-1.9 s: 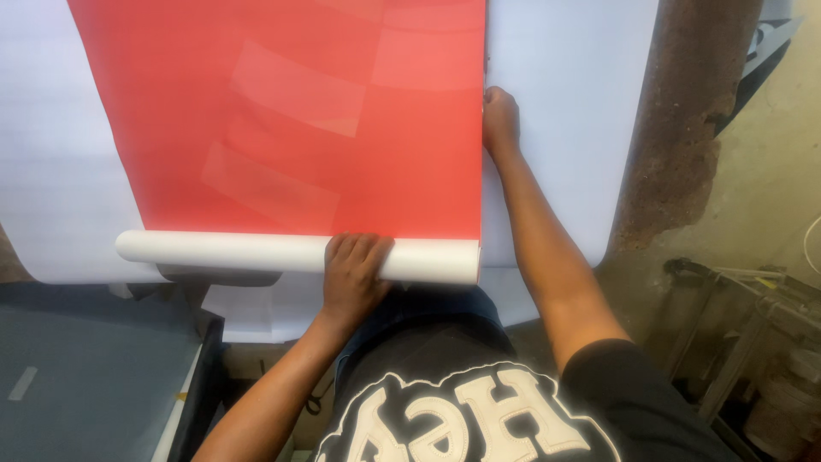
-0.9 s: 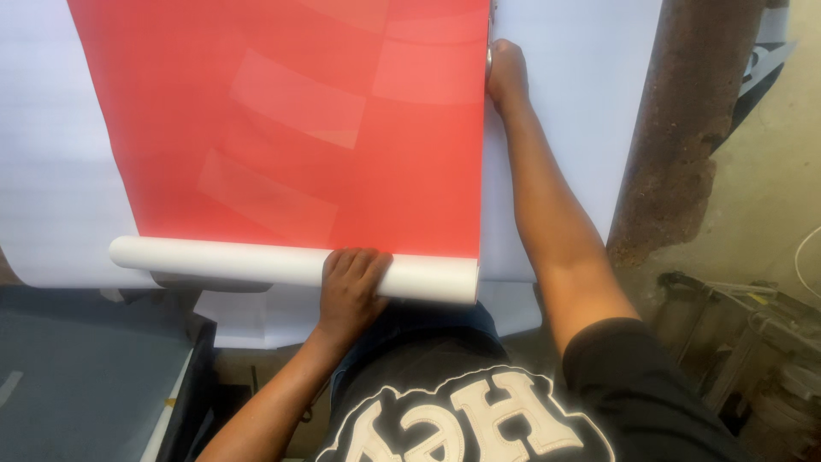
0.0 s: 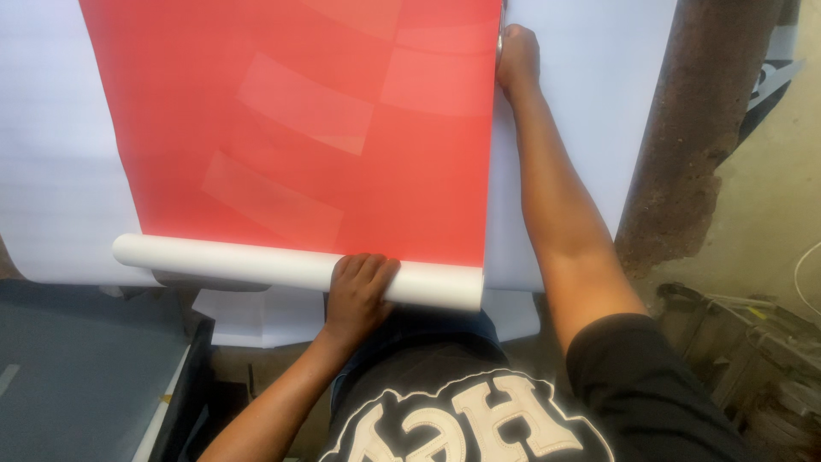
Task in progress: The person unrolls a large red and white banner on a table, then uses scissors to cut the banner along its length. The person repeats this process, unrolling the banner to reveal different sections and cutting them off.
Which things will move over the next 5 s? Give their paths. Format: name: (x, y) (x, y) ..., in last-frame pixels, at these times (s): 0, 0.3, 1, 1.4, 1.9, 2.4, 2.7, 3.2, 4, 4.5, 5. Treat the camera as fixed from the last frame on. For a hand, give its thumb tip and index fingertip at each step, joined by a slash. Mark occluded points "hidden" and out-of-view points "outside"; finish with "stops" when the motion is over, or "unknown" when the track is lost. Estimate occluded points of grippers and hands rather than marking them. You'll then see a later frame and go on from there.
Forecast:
large metal scissors: (502, 21) (499, 19) (510, 163) (350, 242) (166, 303) (140, 286) (137, 284) (158, 280) (148, 274) (151, 268) (128, 258)
red printed banner with rolled end: (308, 154) (302, 155) (325, 161) (301, 179) (299, 198) (283, 217) (239, 230) (238, 241) (241, 235) (277, 229) (290, 226)
left hand: (383, 287)/(395, 267) (388, 292)/(398, 263) (325, 276)/(314, 242) (207, 281)/(191, 255) (229, 282)/(213, 257) (229, 295)/(214, 274) (195, 294)/(192, 283) (196, 294)/(184, 286) (194, 294)/(185, 288) (200, 288)/(226, 281) (178, 277)/(223, 264)
right hand: (503, 47)/(514, 45) (504, 51)/(510, 49) (500, 209)/(507, 224) (343, 289)/(357, 298) (181, 339)/(200, 345) (149, 325)/(166, 332) (129, 322)/(141, 331) (147, 311)/(159, 323) (133, 298)/(151, 307) (136, 298)/(153, 306) (116, 291)/(135, 303)

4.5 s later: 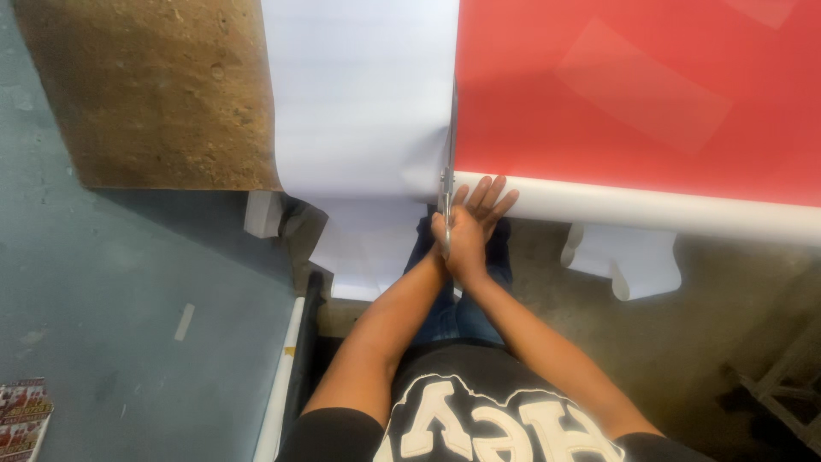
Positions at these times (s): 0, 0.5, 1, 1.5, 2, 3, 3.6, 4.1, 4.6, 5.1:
large metal scissors: (448, 177) (450, 157) (451, 138) (451, 121) (453, 75) (452, 34) outside outside outside outside
red printed banner with rolled end: (639, 123) (639, 123) (645, 115) (662, 91) (674, 69) (675, 54) (700, 32) outside outside outside
left hand: (475, 207)/(518, 198) (444, 196)/(486, 183) (443, 184)/(463, 186) (457, 186)/(467, 176) (481, 197)/(489, 179) (483, 221)/(497, 201) (494, 199)/(497, 184) (524, 210)/(509, 165) (522, 187)/(522, 146) (521, 195)/(517, 149)
right hand: (431, 212)/(440, 225) (435, 199)/(447, 216) (434, 182)/(444, 201) (437, 164)/(444, 185) (438, 120)/(443, 142) (434, 78)/(442, 102) (438, 43)/(449, 71) (445, 47)/(451, 71) (444, 11)/(450, 38) (443, 13)/(451, 42)

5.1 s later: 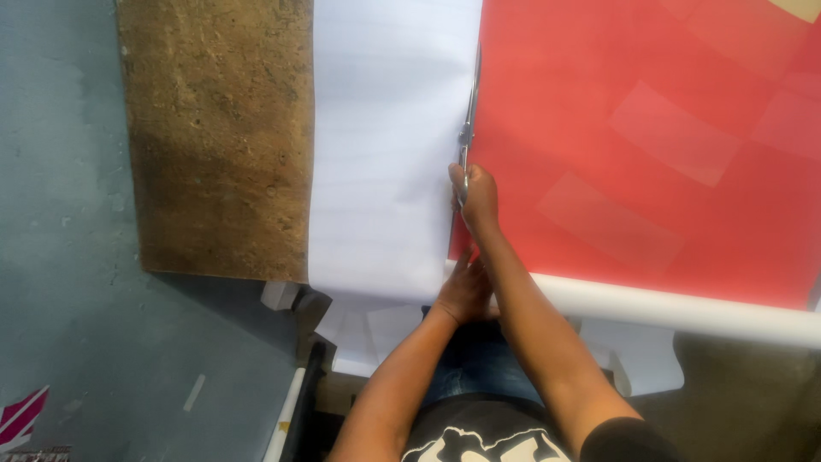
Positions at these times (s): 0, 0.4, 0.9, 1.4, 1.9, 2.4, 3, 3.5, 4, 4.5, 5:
large metal scissors: (467, 133) (466, 137) (469, 105) (473, 81) (474, 76) (475, 62) (476, 45) (481, 20) (483, 0) outside (484, 11)
red printed banner with rolled end: (644, 169) (646, 168) (646, 163) (646, 164) (644, 163) (644, 160) (648, 149) (651, 144) (651, 138) (650, 139) (653, 149)
right hand: (451, 168)/(456, 187) (451, 168)/(457, 186) (454, 136)/(459, 156) (458, 112)/(462, 131) (458, 105)/(463, 127) (458, 89)/(464, 111) (459, 71)/(465, 95) (466, 50)/(469, 73) (466, 31)/(467, 50) (467, 32)/(472, 45) (469, 52)/(480, 67)

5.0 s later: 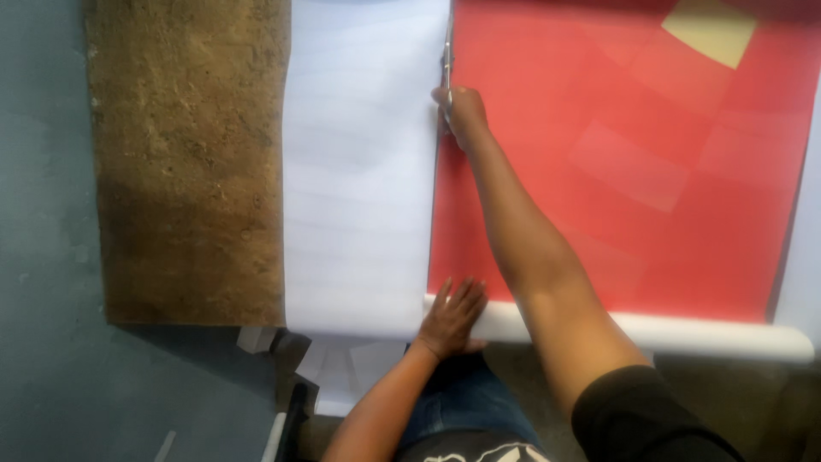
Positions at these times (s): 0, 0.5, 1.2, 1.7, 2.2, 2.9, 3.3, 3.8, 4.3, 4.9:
large metal scissors: (448, 62) (602, 343) (721, 304) (775, 273) (714, 184) outside (691, 134) (677, 278) (659, 275) (739, 101)
red printed banner with rolled end: (613, 180) (629, 176) (644, 142) (651, 98) (652, 30) (628, 15) (620, 132) (607, 246) (609, 263) (614, 229)
large white banner roll: hidden outside outside outside outside outside outside outside outside (810, 140)
left hand: (492, 342)/(486, 296) (488, 332)/(481, 297) (535, 282)/(539, 258) (601, 154)/(590, 119) (597, 118)/(616, 65) (583, 60)/(583, 11) (590, 177)/(587, 154) (566, 322)/(573, 295) (568, 323)/(575, 305) (565, 325)/(576, 304)
right hand: (437, 98)/(448, 111) (592, 380)/(594, 393) (718, 354)/(720, 355) (759, 311)/(765, 321) (711, 224)/(721, 224) (737, 39)/outside (704, 180)/(730, 144) (686, 319)/(708, 288) (676, 313)/(694, 289) (737, 145)/(747, 126)

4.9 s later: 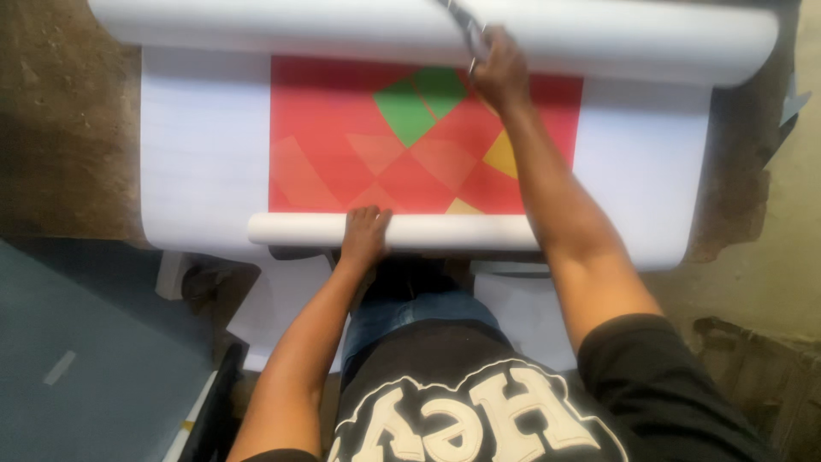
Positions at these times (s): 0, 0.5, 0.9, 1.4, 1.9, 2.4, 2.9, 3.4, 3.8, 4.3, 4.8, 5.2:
large metal scissors: (467, 26) (556, 234) (563, 319) (594, 303) (588, 293) (575, 251) (572, 248) (568, 249) (574, 225) (577, 224) (588, 195) (592, 193)
red printed banner with rolled end: (417, 151) (419, 151) (431, 164) (436, 158) (449, 160) (449, 165) (447, 165) (444, 163) (445, 163) (447, 162) (452, 158) (454, 155)
left hand: (381, 237)/(387, 217) (392, 227)/(393, 215) (444, 233)/(449, 221) (512, 225)/(518, 216) (541, 235)/(549, 229) (537, 250)/(547, 230) (534, 247)/(547, 229) (533, 254)/(547, 228) (532, 253)/(546, 228) (538, 252)/(550, 227) stops
right hand: (478, 66)/(482, 49) (533, 267)/(542, 271) (537, 352)/(543, 354) (581, 335)/(585, 335) (590, 327)/(589, 327) (558, 277)/(560, 282) (559, 271)/(562, 283) (558, 272)/(562, 284) (566, 260)/(567, 264) (569, 257)/(568, 259) (577, 231)/(575, 235) (578, 225)/(577, 229)

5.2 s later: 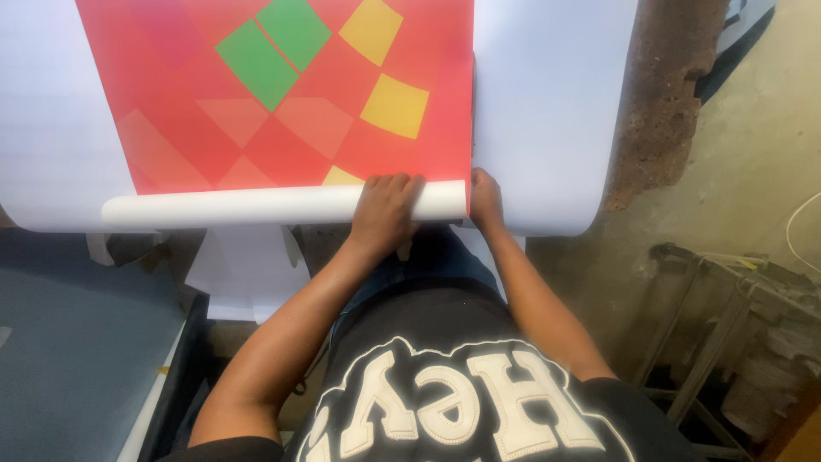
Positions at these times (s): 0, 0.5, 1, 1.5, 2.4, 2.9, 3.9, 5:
large metal scissors: (472, 141) (474, 113) (475, 79) (475, 71) (476, 16) outside outside outside
left hand: (414, 215)/(420, 186) (414, 214)/(419, 186) (411, 214)/(416, 187) (409, 218)/(414, 189) (400, 223)/(411, 192) (396, 223)/(411, 195) (385, 225)/(405, 197) (398, 231)/(413, 201)
right hand: (457, 180)/(458, 185) (461, 156)/(462, 160) (463, 126)/(465, 128) (462, 116)/(466, 117) (470, 63)/(476, 61) (474, 36)/(483, 31) outside outside

